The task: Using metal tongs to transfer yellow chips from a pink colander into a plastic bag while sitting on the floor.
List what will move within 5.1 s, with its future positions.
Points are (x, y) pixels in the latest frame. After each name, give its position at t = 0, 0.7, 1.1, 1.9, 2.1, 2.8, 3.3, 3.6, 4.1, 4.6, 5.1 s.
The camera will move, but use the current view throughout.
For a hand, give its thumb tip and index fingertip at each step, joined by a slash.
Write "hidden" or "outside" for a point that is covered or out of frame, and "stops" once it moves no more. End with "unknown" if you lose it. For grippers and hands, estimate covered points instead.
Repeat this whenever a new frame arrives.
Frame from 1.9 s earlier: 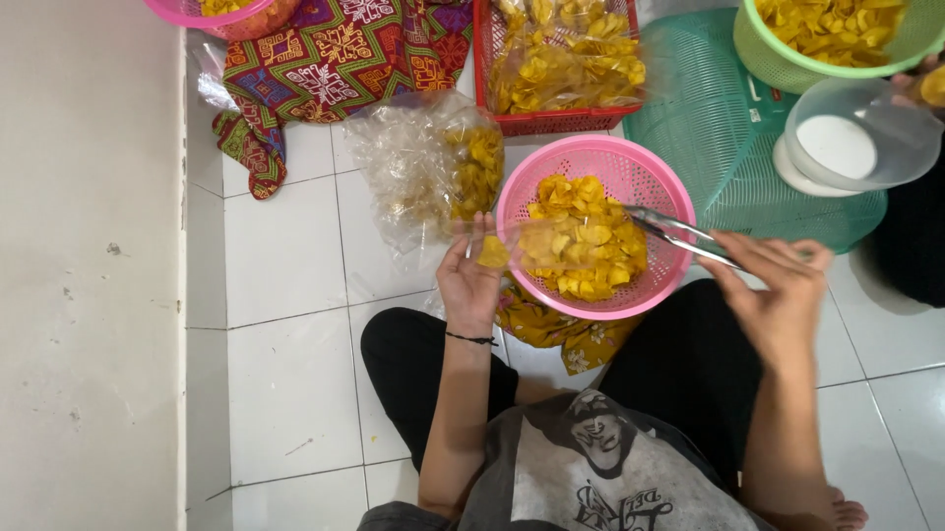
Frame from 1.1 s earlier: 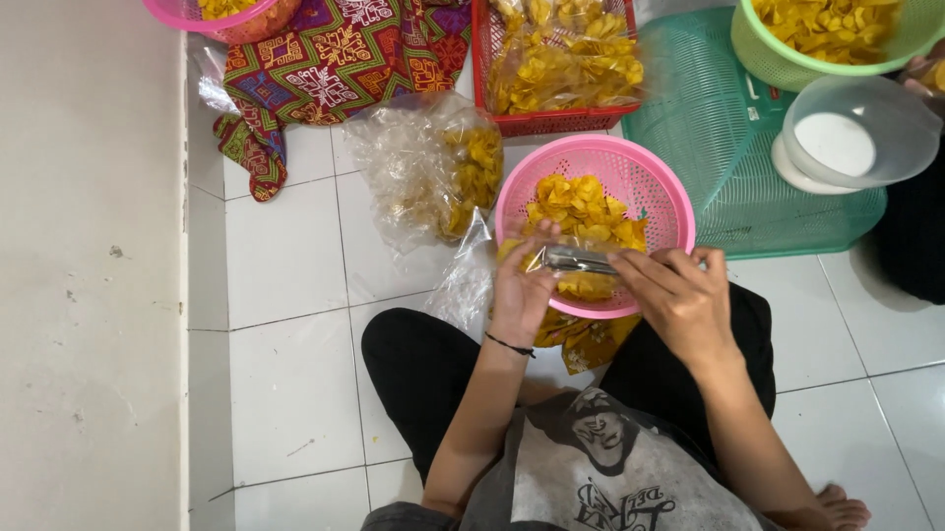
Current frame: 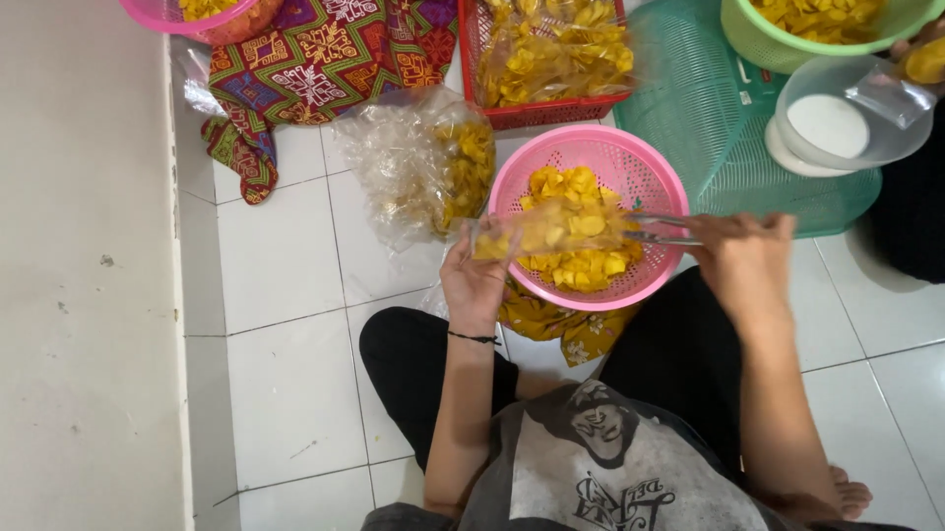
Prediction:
metal tongs: (684, 230) (697, 217) (701, 237) (685, 251) (643, 256) (623, 264) (615, 245) (669, 219) (645, 239) (652, 234) (665, 232)
narrow clear plastic bag of chips: (540, 235) (537, 237) (537, 234) (538, 249) (550, 254) (553, 255) (554, 241) (546, 229) (541, 232) stops
flat yellow chip: hidden (613, 199) (602, 220) (584, 252) (553, 257) (535, 253) (534, 239) (508, 235) (492, 235) stops
left hand: (466, 238)/(464, 223) (464, 243)/(455, 229) (472, 242)/(459, 222) (479, 241)/(478, 211) (499, 242)/(498, 205) (503, 244)/(498, 206) (513, 234)/(503, 208) (483, 236)/(474, 217) (467, 233)/(462, 225) (469, 236)/(460, 230) (467, 238)/(466, 220)
right hand: (698, 253)/(687, 221) (707, 231)/(711, 210) (728, 260)/(731, 235) (706, 279)/(705, 245) (669, 277)/(662, 249) (651, 279)/(633, 253) (633, 255)/(623, 240) (694, 242)/(691, 221) (645, 262)/(638, 235) (662, 251)/(656, 231) (679, 252)/(679, 221)

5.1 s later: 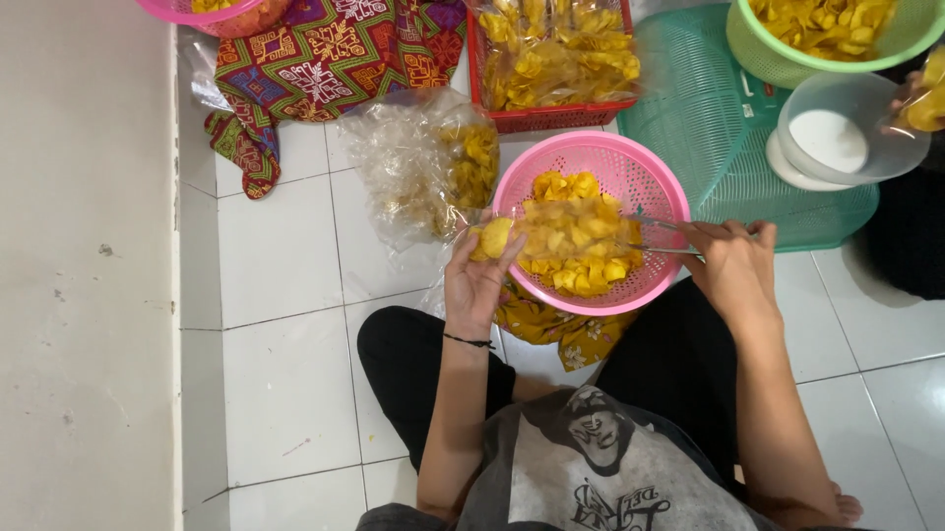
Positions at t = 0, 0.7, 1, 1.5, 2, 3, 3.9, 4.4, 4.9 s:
metal tongs: (672, 237) (666, 248) (671, 246) (757, 238) (704, 250) (628, 249) (634, 260) (621, 254) (677, 244)
large curved yellow chip: hidden hidden hidden (661, 189) (610, 234) (541, 241) (544, 242) (534, 226) (509, 237)
left hand: (474, 238)/(473, 220) (472, 242)/(475, 220) (470, 240)/(472, 233) (466, 242)/(457, 221) (470, 239)/(470, 212) (508, 240)/(494, 199) (520, 244)/(508, 209) (529, 240)/(528, 219) (491, 245)/(502, 234)
right hand: (686, 258)/(686, 228) (683, 266)/(676, 241) (688, 262)/(679, 236) (747, 265)/(782, 231) (722, 272)/(729, 247) (652, 260)/(641, 242) (662, 270)/(646, 249) (642, 267)/(635, 249) (690, 268)/(694, 233)

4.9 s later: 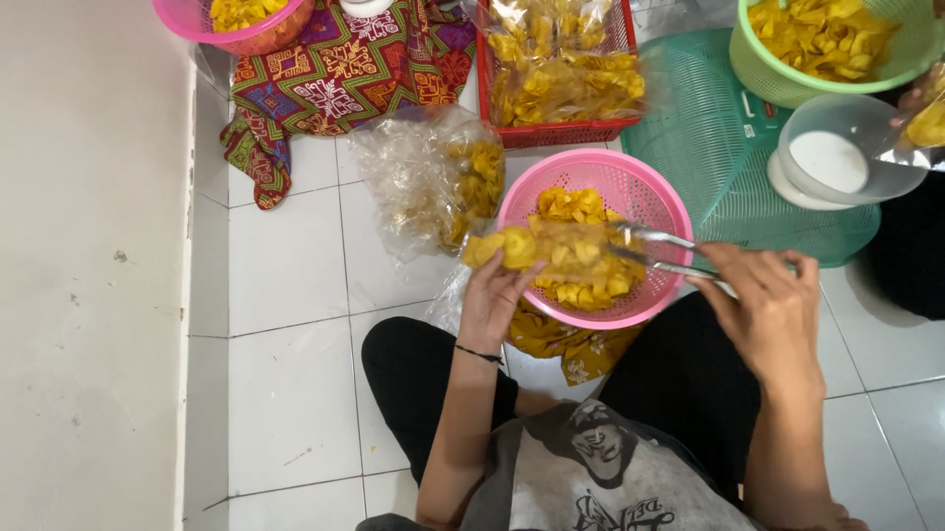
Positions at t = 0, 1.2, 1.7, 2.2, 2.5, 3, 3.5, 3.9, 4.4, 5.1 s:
metal tongs: (684, 255) (659, 239) (650, 237) (648, 233) (644, 223) (650, 221) (643, 215) (658, 226) (710, 242) (628, 260)
narrow clear plastic bag of chips: (534, 246) (510, 244) (510, 244) (510, 244) (511, 244) (511, 244) (513, 244) (515, 245) (512, 245) (548, 249)
large curved yellow chip: (517, 246) (483, 245) (485, 247) (487, 247) (487, 247) (488, 247) (489, 248) (491, 248) (490, 248) hidden
yellow chip: hidden hidden hidden hidden hidden hidden hidden hidden (627, 227) (544, 244)
left hand: (499, 254)/(510, 243) (467, 254)/(473, 242) (467, 254)/(472, 242) (467, 255)/(474, 242) (469, 253)/(476, 241) (470, 254)/(477, 243) (470, 255)/(479, 243) (472, 254)/(480, 243) (472, 256)/(489, 249) (511, 248)/(510, 257)
right hand: (697, 279)/(700, 244) (660, 262)/(669, 230) (659, 240)/(649, 234) (660, 237)/(652, 233) (656, 221)/(647, 220) (664, 222)/(653, 221) (653, 212)/(644, 214) (668, 230)/(660, 229) (725, 255)/(725, 233) (633, 274)/(625, 259)

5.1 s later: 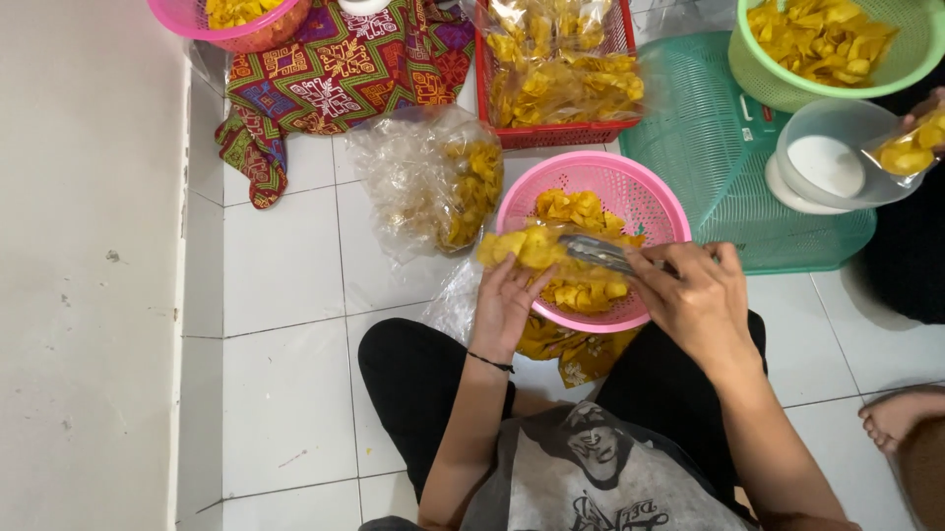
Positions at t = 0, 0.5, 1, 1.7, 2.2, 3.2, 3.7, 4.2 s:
metal tongs: (629, 261) (693, 246) (678, 259) (679, 257) (661, 268) (658, 268) (678, 260) (730, 255)
narrow clear plastic bag of chips: (548, 249) (536, 241) (532, 239) stops
yellow chip: (545, 245) (515, 241) (506, 240) stops
left hand: (511, 248)/(510, 257) (490, 256)/(497, 254) (482, 257)/(492, 249) (481, 257)/(489, 258) (478, 257)/(484, 250) (478, 253)/(475, 259) (473, 258)/(478, 248) (476, 258)/(479, 257)
right hand: (634, 275)/(625, 260) (694, 262)/(706, 226) (696, 278)/(698, 259) (689, 272)/(693, 252) (672, 295)/(674, 261) (661, 288)/(663, 264) (686, 276)/(691, 257) (737, 271)/(746, 249)

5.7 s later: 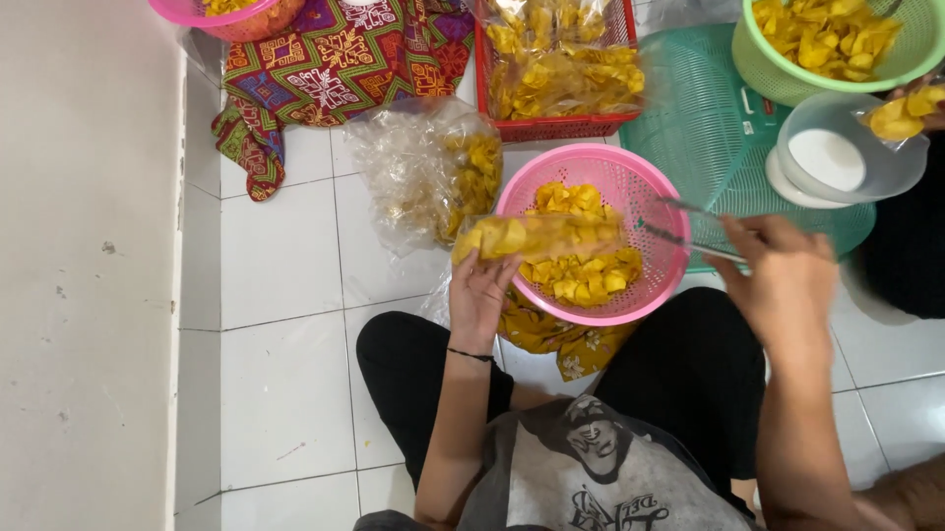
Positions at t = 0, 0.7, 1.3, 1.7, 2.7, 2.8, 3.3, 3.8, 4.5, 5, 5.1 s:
metal tongs: (706, 235) (662, 248) (663, 248) (696, 238) (699, 272) (682, 270) (639, 267) (711, 237) (649, 241) (666, 239) (682, 232)
narrow clear plastic bag of chips: (534, 235) (536, 239) (537, 240) (539, 241) (542, 252) (546, 252) (552, 254) (543, 243) stops
small yellow chip: hidden hidden hidden (624, 204) (599, 264) (587, 263) hidden hidden hidden hidden hidden
left hand: (473, 254)/(486, 250) (475, 253)/(478, 251) (477, 252)/(482, 251) (477, 256)/(488, 255) (494, 259)/(488, 243) (502, 259)/(496, 240) (504, 254)/(514, 241) (478, 256)/(491, 260) (467, 250)/(483, 249) stops
right hand: (720, 262)/(729, 218) (659, 265)/(657, 249) (659, 263)/(657, 248) (696, 257)/(705, 232) (714, 297)/(710, 268) (701, 288)/(692, 259) (653, 279)/(639, 254) (719, 263)/(737, 220) (650, 255)/(639, 240) (665, 255)/(663, 237) (688, 253)/(694, 227)

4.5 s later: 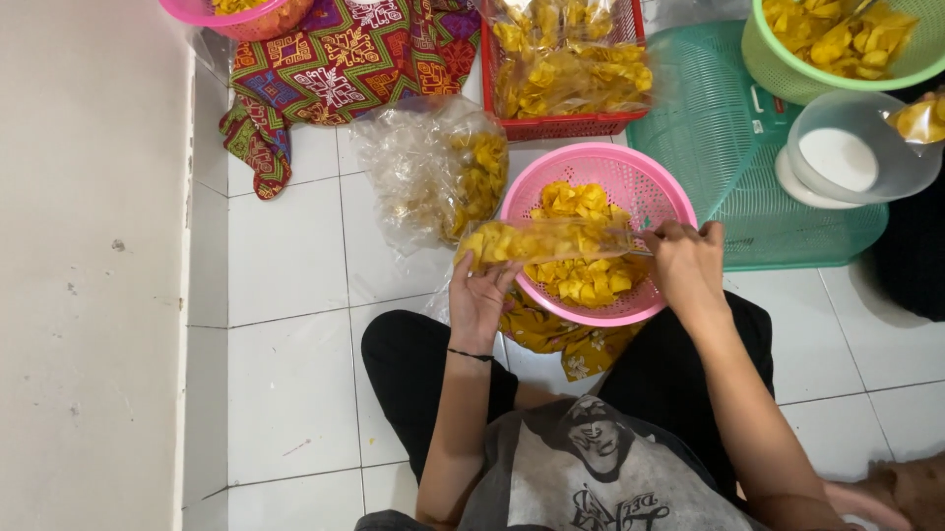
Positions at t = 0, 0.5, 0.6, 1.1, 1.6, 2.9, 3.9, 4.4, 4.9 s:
metal tongs: (653, 240) (670, 238) (686, 232) (721, 263) (687, 268) (651, 262) (702, 249) (642, 230) (632, 231)
left hand: (470, 250)/(486, 249) (472, 253)/(485, 250) (471, 255)/(489, 252) (475, 255)/(491, 253) (483, 255)/(495, 250) (497, 254)/(503, 249) (465, 256)/(487, 247) (447, 242)/(465, 238) (447, 247)/(463, 241)
right hand: (654, 255)/(643, 240) (669, 255)/(668, 237) (693, 253)/(699, 227) (732, 291)/(738, 262) (698, 288)/(696, 263) (660, 283)/(655, 246) (692, 273)/(724, 242) (645, 248)/(645, 223) (645, 238)/(630, 230)

